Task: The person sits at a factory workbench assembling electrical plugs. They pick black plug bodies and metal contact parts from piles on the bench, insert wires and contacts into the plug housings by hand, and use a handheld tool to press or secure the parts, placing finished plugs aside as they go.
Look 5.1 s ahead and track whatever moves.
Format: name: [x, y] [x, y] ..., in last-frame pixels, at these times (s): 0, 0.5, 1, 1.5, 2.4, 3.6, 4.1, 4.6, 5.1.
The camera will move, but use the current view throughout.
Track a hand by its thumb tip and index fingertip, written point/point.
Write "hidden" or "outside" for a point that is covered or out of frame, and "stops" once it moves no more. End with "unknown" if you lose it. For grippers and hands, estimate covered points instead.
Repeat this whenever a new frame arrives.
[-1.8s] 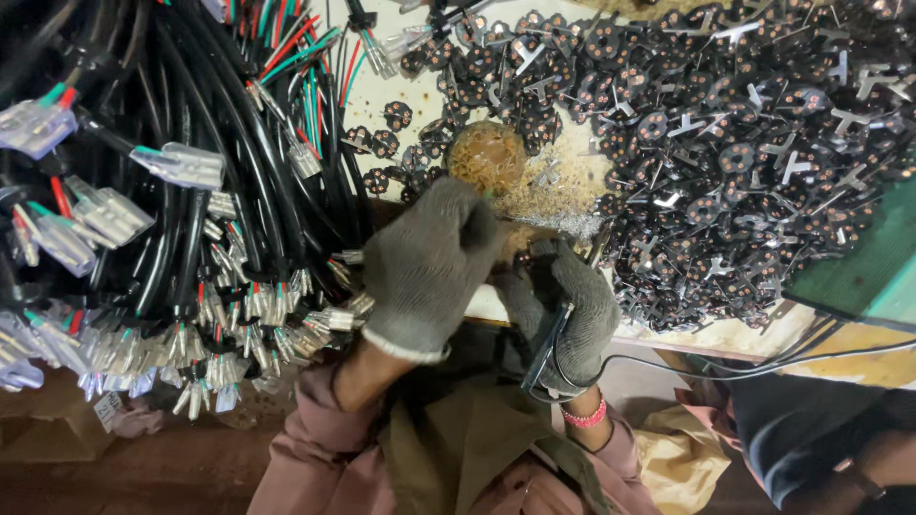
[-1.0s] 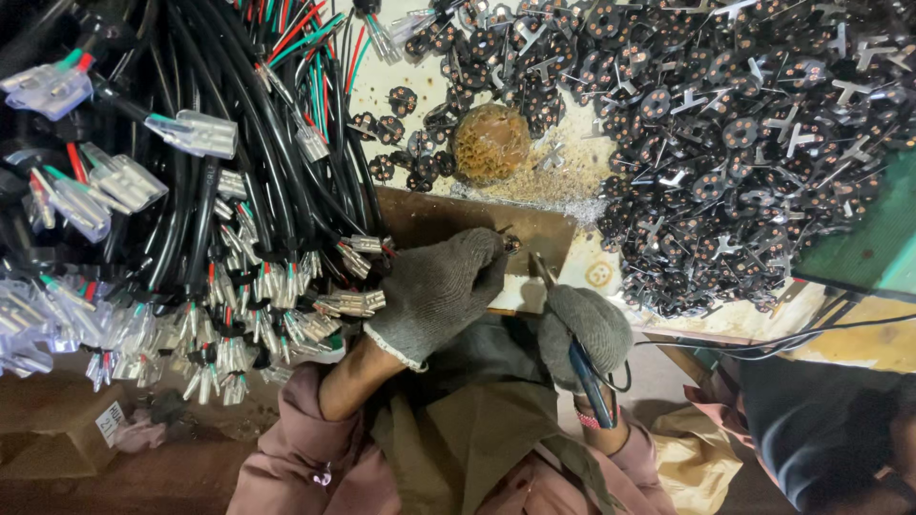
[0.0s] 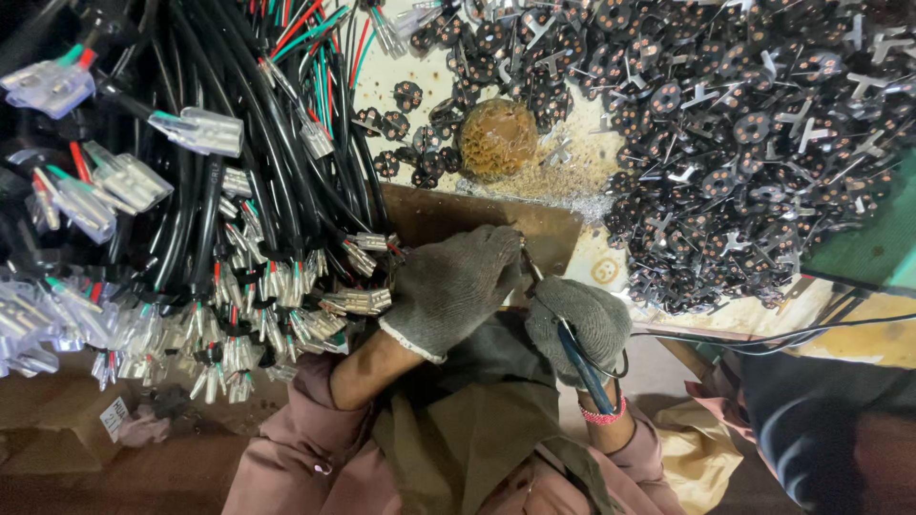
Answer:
blue-handled soldering iron: [564, 332] [569, 332] [566, 333] [573, 327] [563, 338] [625, 356] [567, 290] [562, 340] [588, 317]
black cable with red and green wires: hidden hidden hidden [399, 260] hidden hidden hidden hidden [505, 271]
left hand: [512, 268]/[507, 252] [509, 269]/[506, 256] [512, 265]/[505, 254] [511, 272]/[504, 263] [513, 283]/[501, 273] [507, 256]/[497, 255] [506, 265]/[493, 249] [508, 242]/[491, 240] [497, 295]/[508, 276]
right hand: [532, 312]/[547, 298] [533, 312]/[548, 297] [533, 313]/[549, 297] [534, 310]/[548, 288] [538, 325]/[549, 304] [567, 282]/[582, 267] [528, 264]/[562, 247] [509, 300]/[527, 288] [522, 292]/[556, 269]

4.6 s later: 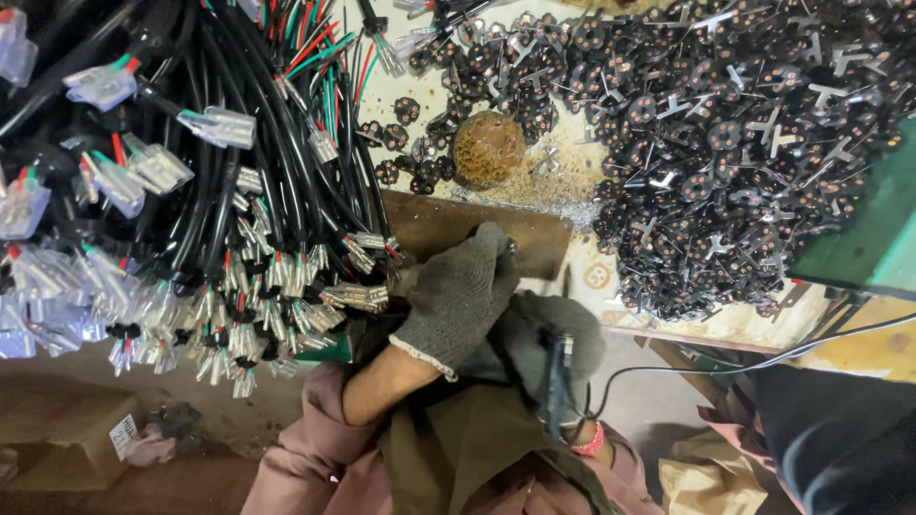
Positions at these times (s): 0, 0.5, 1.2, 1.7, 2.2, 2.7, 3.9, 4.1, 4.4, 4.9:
blue-handled soldering iron: [561, 352] [586, 328] [596, 319] [589, 312] [592, 332] [599, 325] [556, 315] [558, 312] [585, 321] [552, 351]
black cable with red and green wires: hidden [504, 282] [514, 272] [517, 272] [530, 277] [449, 164] [510, 267] [511, 264] hidden hidden
round black contact disc: [511, 248] [506, 249] [506, 242] [511, 247] [525, 260] [432, 142] [516, 257] stops
left hand: [507, 255]/[491, 253] [495, 304]/[505, 285] [500, 282]/[497, 272] [508, 289]/[507, 277] [521, 289]/[523, 279] [469, 190]/[463, 176] [494, 276]/[502, 261] [496, 284]/[504, 262] [503, 281]/[503, 258] [505, 281]/[501, 265]
right hand: [509, 312]/[526, 300] [522, 305]/[554, 281] [536, 290]/[554, 268] [534, 296]/[585, 262] [530, 320]/[536, 305] [555, 289]/[598, 288] [515, 279]/[529, 252] [513, 277]/[528, 249] [530, 296]/[555, 277] [527, 326]/[541, 315]

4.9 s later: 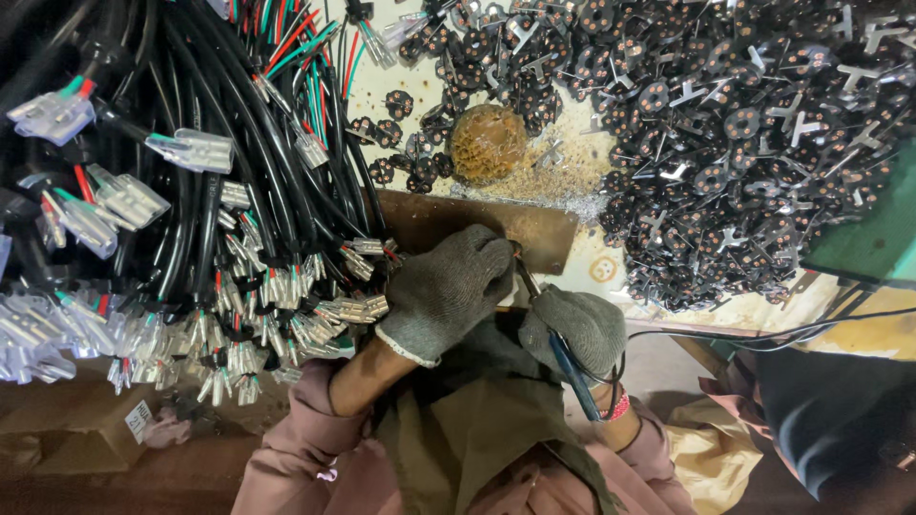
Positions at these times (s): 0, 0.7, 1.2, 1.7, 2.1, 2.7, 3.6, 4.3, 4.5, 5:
blue-handled soldering iron: [557, 340] [563, 332] [557, 340] [567, 337] [564, 341] [657, 346] [594, 288] [657, 366] [625, 340] [569, 298]
left hand: [507, 271]/[503, 255] [508, 260]/[506, 251] [512, 278]/[500, 270] [521, 277]/[507, 265] [511, 279]/[499, 272] [499, 262]/[497, 254] [500, 256]/[496, 250] [495, 257]/[495, 251] [520, 279]/[514, 266] [472, 287]/[470, 256]
right hand: [531, 316]/[544, 305] [533, 316]/[548, 297] [529, 321]/[542, 307] [532, 315]/[547, 300] [528, 325]/[542, 305] [631, 309]/[616, 290] [563, 256]/[584, 236] [615, 284]/[643, 278] [578, 280]/[598, 267] [549, 258]/[571, 240]

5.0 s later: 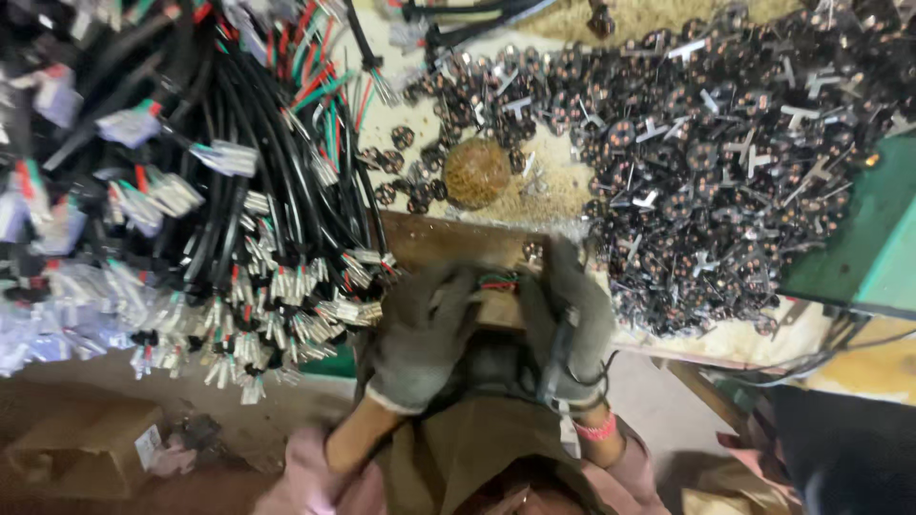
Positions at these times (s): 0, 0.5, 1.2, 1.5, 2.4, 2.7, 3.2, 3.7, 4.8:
blue-handled soldering iron: [564, 326] [580, 324] [605, 320] [604, 318] [597, 370] [589, 348] [580, 342] [585, 355] [582, 351]
black cable with red and green wires: hidden hidden [358, 133] [362, 131] [476, 258] [508, 294] [512, 308] [510, 314] [507, 317]
left hand: [470, 310]/[468, 280] [627, 302]/[665, 241] [372, 218]/[363, 189] [390, 224]/[357, 182] [532, 321]/[542, 273] [490, 329]/[489, 313] [492, 326]/[497, 300] [488, 329]/[492, 301] [490, 335]/[495, 318]
right hand: [545, 287]/[565, 270] [563, 299]/[581, 284] [583, 284]/[603, 281] [587, 287]/[606, 281] [595, 313]/[587, 305] [527, 303]/[521, 305] [521, 314]/[539, 299] [518, 323]/[541, 300] [517, 325]/[530, 308]

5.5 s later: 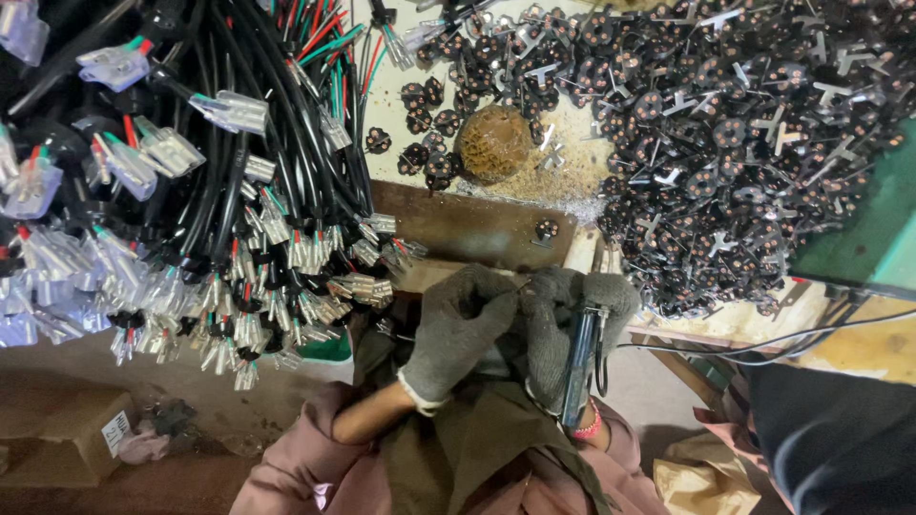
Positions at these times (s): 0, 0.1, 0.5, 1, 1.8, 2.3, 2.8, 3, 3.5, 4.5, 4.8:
blue-handled soldering iron: [588, 326] [594, 325] [573, 306] [555, 308] [566, 340] [564, 340] [564, 338] [568, 340] [561, 338] [604, 329] [598, 333]
round black contact disc: [545, 230] [545, 230] [539, 241] [517, 243] [519, 244] [521, 243] [521, 240] [521, 242] [523, 248] [521, 245] [512, 254]
black cable with red and green wires: [518, 288] [519, 281] [464, 182] [489, 258] hidden hidden hidden hidden hidden hidden hidden
left hand: [512, 298]/[512, 292] [511, 296]/[506, 283] [475, 166]/[463, 174] [497, 260]/[494, 248] [511, 266]/[498, 263] [518, 264]/[512, 264] [516, 265]/[511, 256] [515, 271]/[508, 262] [516, 276]/[508, 271] [514, 271]/[510, 263] [503, 271]/[503, 260]
right hand: [523, 286]/[542, 285] [544, 284]/[596, 281] [530, 259]/[575, 253] [514, 272]/[546, 248] [536, 316]/[549, 303] [536, 318]/[548, 304] [536, 315]/[548, 299] [536, 320]/[548, 302] [535, 317]/[548, 301] [584, 309]/[590, 294] [583, 303]/[585, 289]

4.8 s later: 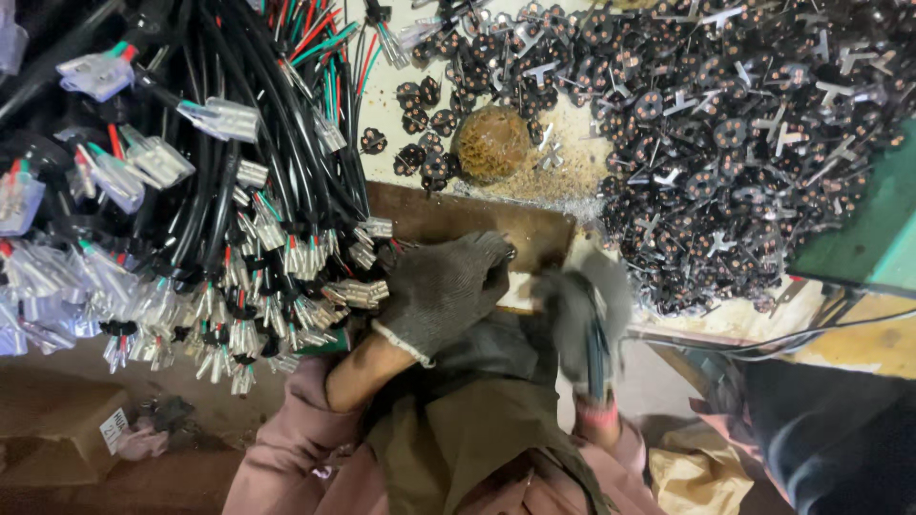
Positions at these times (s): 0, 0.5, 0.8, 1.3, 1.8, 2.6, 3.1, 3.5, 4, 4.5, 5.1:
blue-handled soldering iron: [595, 329] [610, 343] [557, 301] [549, 331] [568, 324] [566, 324] [575, 342] [595, 319] [584, 330] [592, 314] [552, 310]
round black contact disc: [510, 253] [516, 254] [516, 252] [516, 248] [517, 244] [516, 246] [514, 259] [515, 262] [512, 251] [433, 121] [514, 254]
black cable with red and green wires: hidden hidden hidden [472, 284] [495, 267] [505, 259] [512, 283] [517, 286] [519, 270] [466, 148] [512, 283]
left hand: [500, 269]/[500, 258] [506, 272]/[500, 265] [514, 281]/[499, 267] [502, 271]/[493, 270] [503, 278]/[501, 254] [490, 283]/[521, 267] [502, 291]/[500, 279] [507, 298]/[507, 276] [511, 280]/[512, 273] [457, 152]/[454, 153] [502, 288]/[498, 280]
right hand: [580, 299]/[582, 285] [585, 285]/[584, 284] [530, 261]/[547, 253] [507, 311]/[528, 282] [511, 289]/[548, 273] [523, 291]/[558, 275] [519, 292]/[534, 287] [531, 282]/[553, 272] [537, 285]/[566, 273] [550, 280]/[585, 279] [515, 290]/[534, 260]

